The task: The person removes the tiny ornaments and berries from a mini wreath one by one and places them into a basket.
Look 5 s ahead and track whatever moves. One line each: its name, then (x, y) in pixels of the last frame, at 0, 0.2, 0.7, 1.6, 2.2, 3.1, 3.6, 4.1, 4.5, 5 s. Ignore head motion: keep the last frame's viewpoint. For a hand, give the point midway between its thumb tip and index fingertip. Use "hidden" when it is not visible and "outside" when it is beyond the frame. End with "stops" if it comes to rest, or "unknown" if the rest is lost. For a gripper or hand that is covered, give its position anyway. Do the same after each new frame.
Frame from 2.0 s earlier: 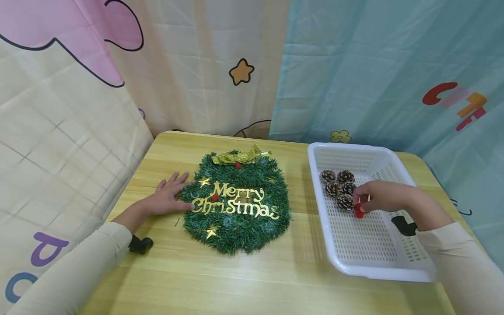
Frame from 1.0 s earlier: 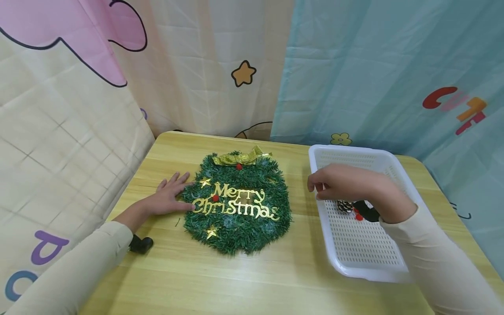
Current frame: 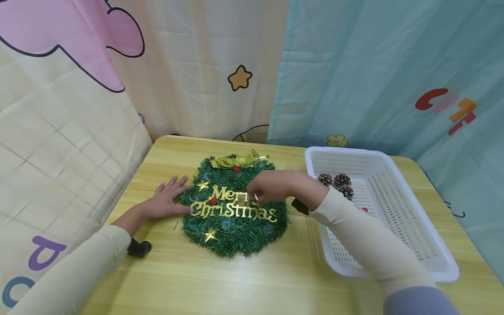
small red berry: (213, 201) (213, 201) (213, 201) (213, 201) (212, 200) (213, 200) (214, 199) (215, 196) (221, 196) (244, 186)
right hand: (253, 204) (243, 204) (223, 201) (212, 206) (209, 204) (210, 204) (211, 204) (211, 199) (217, 199) (242, 190)

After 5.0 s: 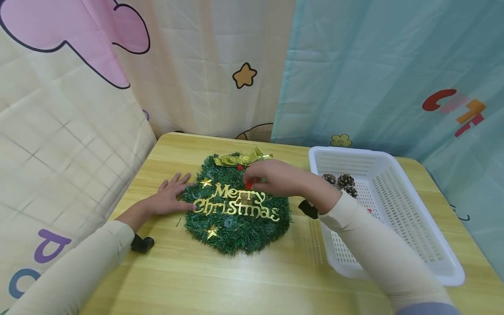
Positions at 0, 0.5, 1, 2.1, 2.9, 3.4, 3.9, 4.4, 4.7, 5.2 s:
small red berry: (248, 186) (292, 182) (329, 195) (336, 221) stops
right hand: (246, 190) (290, 189) (327, 202) (334, 225) (333, 223) (334, 221) (332, 210) (327, 199) (318, 192) (288, 184)

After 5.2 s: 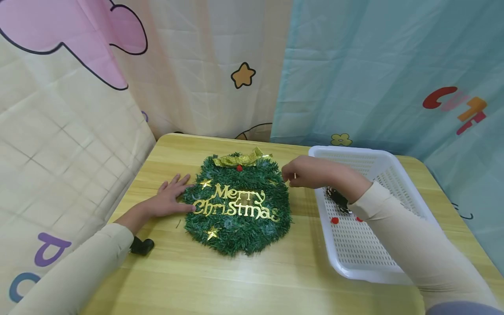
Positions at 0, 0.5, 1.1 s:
right hand: (287, 185) (259, 175) (244, 170)

